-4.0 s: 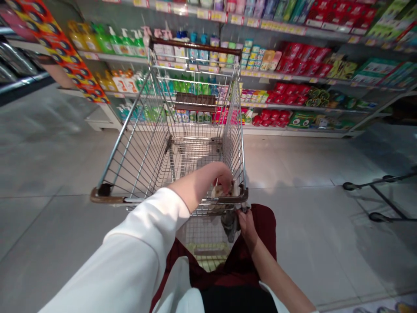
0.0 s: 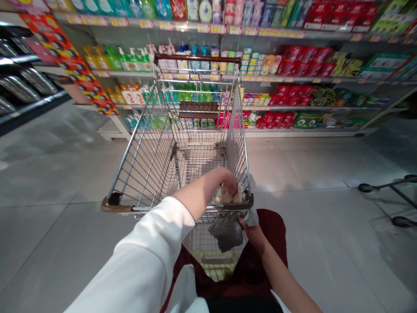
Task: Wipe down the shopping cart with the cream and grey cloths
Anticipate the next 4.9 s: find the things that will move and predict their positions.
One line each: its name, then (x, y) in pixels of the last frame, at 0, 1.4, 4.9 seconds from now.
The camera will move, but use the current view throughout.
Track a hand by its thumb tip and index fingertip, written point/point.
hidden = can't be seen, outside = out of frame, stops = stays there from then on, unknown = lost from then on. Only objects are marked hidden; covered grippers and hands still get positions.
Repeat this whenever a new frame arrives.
grey cloth: (227, 232) hidden (261, 200)
left hand: (231, 197)/(232, 196) (235, 164)/(234, 165) (229, 196)/(231, 197)

